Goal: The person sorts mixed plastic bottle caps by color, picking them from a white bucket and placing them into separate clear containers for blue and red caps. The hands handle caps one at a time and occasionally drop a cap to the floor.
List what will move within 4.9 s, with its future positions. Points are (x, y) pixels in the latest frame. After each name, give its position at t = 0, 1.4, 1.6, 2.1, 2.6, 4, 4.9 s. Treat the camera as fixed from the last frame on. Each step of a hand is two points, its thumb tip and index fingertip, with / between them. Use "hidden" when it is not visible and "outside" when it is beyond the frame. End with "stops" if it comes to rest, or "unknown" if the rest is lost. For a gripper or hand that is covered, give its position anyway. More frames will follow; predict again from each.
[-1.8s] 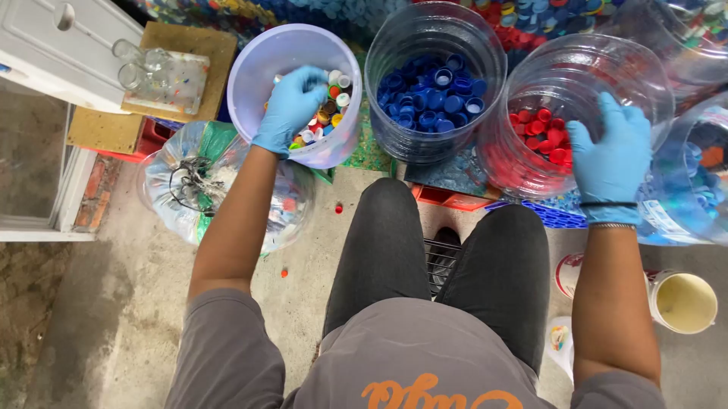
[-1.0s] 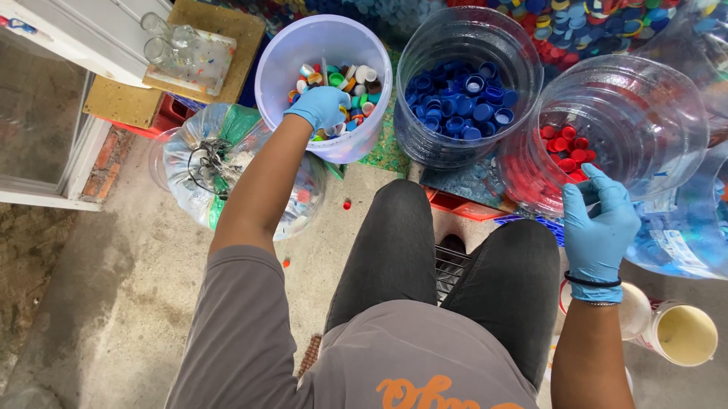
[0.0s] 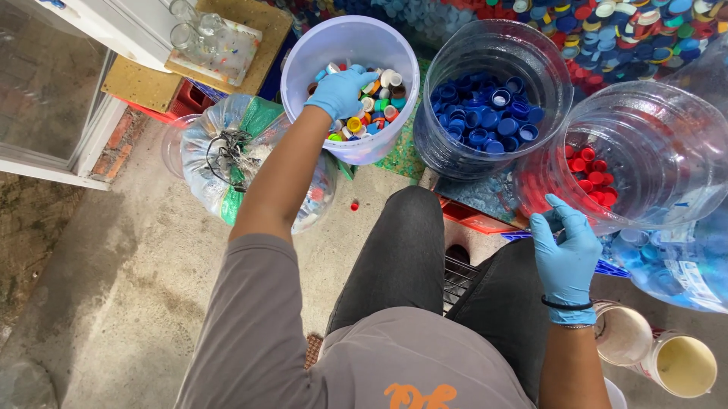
red bottle cap: hidden hidden hidden hidden (355, 75) (626, 169) hidden
left hand: (358, 103)/(377, 74) (333, 83)/(340, 75) (337, 77)/(341, 71) (338, 85)/(341, 77) (348, 82)/(344, 75) (515, 126)/(533, 115) (332, 95)/(332, 96)
right hand: (537, 215)/(550, 196) (536, 218)/(547, 199) (534, 218)/(544, 198) (529, 220)/(540, 200) (525, 218)/(537, 198) (609, 176)/(629, 150) (586, 211)/(598, 191)

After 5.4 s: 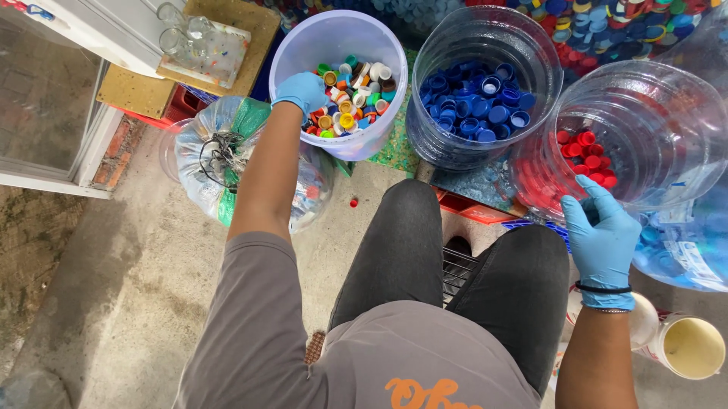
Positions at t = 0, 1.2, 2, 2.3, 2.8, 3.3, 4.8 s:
red bottle cap: hidden hidden (358, 99) (371, 91) (386, 103) (411, 90) hidden
left hand: (323, 97)/(322, 96) (344, 98)/(341, 92) (360, 87)/(368, 87) (341, 82)/(346, 84) (339, 107)/(339, 102) (390, 92)/(383, 82) (327, 92)/(329, 89)
right hand: (568, 197)/(579, 176) (440, 175)/(441, 150) (346, 109)/(346, 63) (363, 100)/(359, 72) (375, 110)/(373, 81) (394, 93)/(394, 84) (600, 192)/(602, 171)

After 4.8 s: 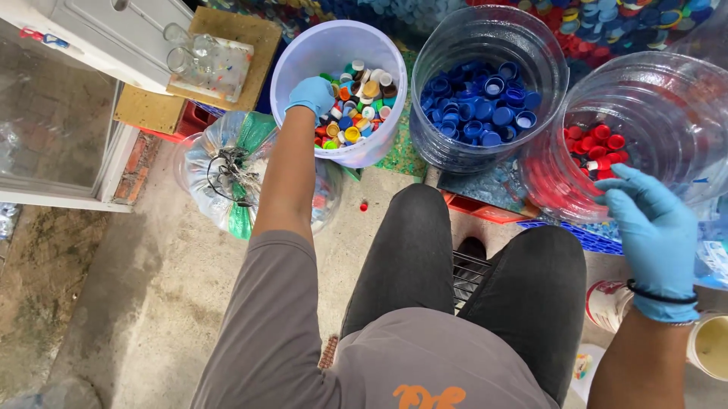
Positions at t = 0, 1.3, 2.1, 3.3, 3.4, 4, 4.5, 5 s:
red bottle cap: hidden hidden hidden hidden hidden (370, 97) (485, 152) hidden
left hand: (328, 99)/(330, 96) (356, 82)/(354, 90) (381, 94)/(387, 92) (327, 115)/(327, 114) (342, 131)/(334, 121) (362, 95)/(365, 91) (458, 135)/(461, 126) (345, 121)/(344, 111)
right hand: (610, 192)/(611, 169) (515, 200)/(525, 170) (655, 152)/(697, 119) (566, 205)/(573, 183) (565, 206)/(571, 184) (477, 187)/(490, 153) (472, 163)/(488, 132) (675, 166)/(710, 139)

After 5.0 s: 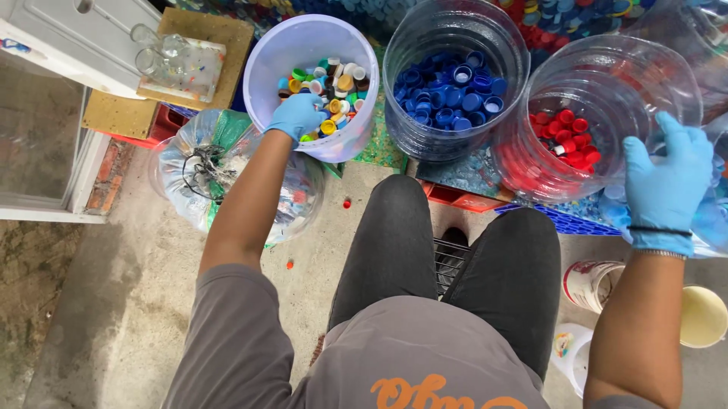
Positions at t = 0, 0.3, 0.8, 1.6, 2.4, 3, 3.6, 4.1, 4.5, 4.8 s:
left hand: (323, 115)/(321, 106) (325, 112)/(318, 96) (384, 92)/(392, 71) (307, 113)/(306, 109) (298, 111)/(296, 99) (425, 105)/(419, 100) (295, 124)/(293, 121) (299, 123)/(297, 112) (303, 115)/(301, 107) (341, 83)/(336, 63)
right hand: (632, 141)/(661, 114) (579, 160)/(591, 139) (446, 159)/(455, 128) (484, 98)/(498, 65) (457, 190)/(460, 169) (415, 121)/(426, 87) (485, 85)/(501, 52) (485, 106)/(487, 79) (471, 112)/(474, 85) (433, 116)/(440, 89)

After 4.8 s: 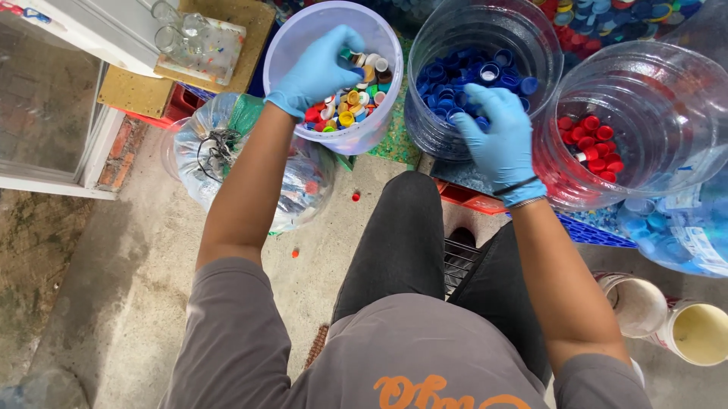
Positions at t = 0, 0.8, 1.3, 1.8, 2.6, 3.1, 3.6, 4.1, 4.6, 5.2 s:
blue bottle cap: hidden hidden hidden hidden hidden (411, 97) (478, 83) hidden hidden hidden
left hand: (363, 74)/(360, 53) (316, 108)/(318, 108) (306, 96)/(305, 58) (316, 84)/(326, 74) (325, 91)/(319, 79) (414, 103)/(418, 87) (340, 85)/(336, 88) (340, 121)/(328, 110) (348, 69)/(337, 67) (350, 135)/(336, 123)
right hand: (457, 115)/(467, 87) (499, 83)/(516, 48) (498, 120)/(502, 94) (495, 122)/(498, 98) (481, 123)/(487, 98) (429, 125)/(437, 82) (468, 98)/(485, 62) (506, 115)/(515, 88) (497, 125)/(504, 99) (493, 125)/(501, 100)

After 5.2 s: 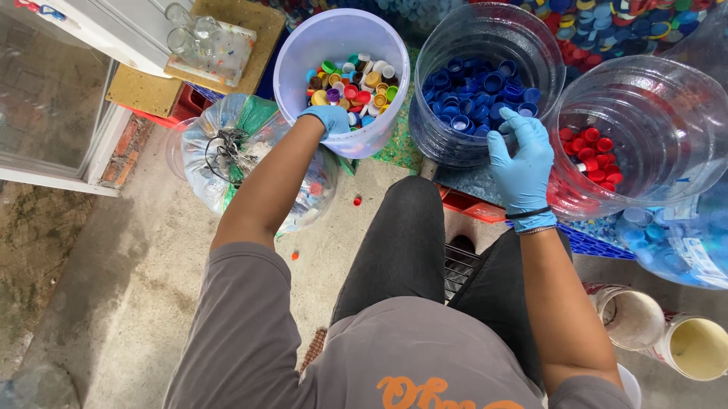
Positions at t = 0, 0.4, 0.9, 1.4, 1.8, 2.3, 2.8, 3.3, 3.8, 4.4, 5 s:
red bottle cap: hidden hidden hidden hidden hidden hidden (497, 148) (645, 146) hidden hidden hidden
left hand: (354, 139)/(341, 127) (352, 83)/(339, 91) (435, 136)/(438, 110) (332, 60)/(336, 52) (334, 87)/(330, 84) (355, 75)/(354, 75) (490, 154)/(493, 147) (413, 101)/(420, 97) (352, 96)/(357, 74) (347, 109)/(359, 82) (363, 110)/(364, 103)
right hand: (494, 132)/(502, 108) (493, 133)/(500, 110) (424, 152)/(424, 113) (492, 103)/(517, 67) (496, 148)/(507, 124) (464, 148)/(477, 124) (478, 147)/(497, 121) (628, 142)/(666, 121) (596, 163)/(605, 140) (541, 184)/(546, 168) (537, 187)/(543, 170)

